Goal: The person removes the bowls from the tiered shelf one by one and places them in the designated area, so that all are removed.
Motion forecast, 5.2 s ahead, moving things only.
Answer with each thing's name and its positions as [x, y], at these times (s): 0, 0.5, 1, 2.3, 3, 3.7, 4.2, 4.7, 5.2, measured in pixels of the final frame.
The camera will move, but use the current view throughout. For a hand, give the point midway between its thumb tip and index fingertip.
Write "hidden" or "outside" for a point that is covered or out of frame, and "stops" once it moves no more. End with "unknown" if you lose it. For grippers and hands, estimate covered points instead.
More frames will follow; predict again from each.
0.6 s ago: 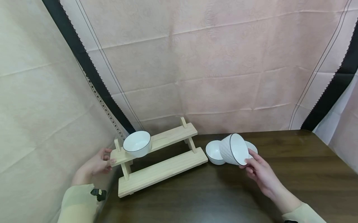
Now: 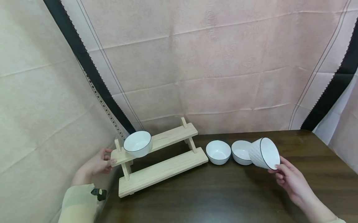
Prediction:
white bowl with dark rim: [265, 154] [275, 153] [278, 153] [271, 153] stops
right hand: [273, 160] [286, 161] [286, 154] [285, 149] [304, 140] [206, 141] [165, 138] [149, 135] [148, 140]

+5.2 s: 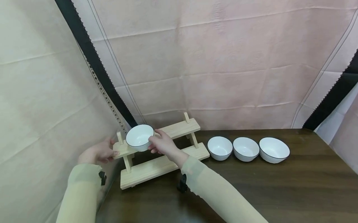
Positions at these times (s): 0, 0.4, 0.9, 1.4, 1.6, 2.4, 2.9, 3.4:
white bowl with dark rim: [140, 138] [140, 138] [141, 140] [149, 144] [154, 144] [224, 148] [274, 140] [296, 140]
right hand: [151, 134] [150, 136] [151, 139] [158, 143] [162, 144] [231, 148] [285, 143] [313, 142]

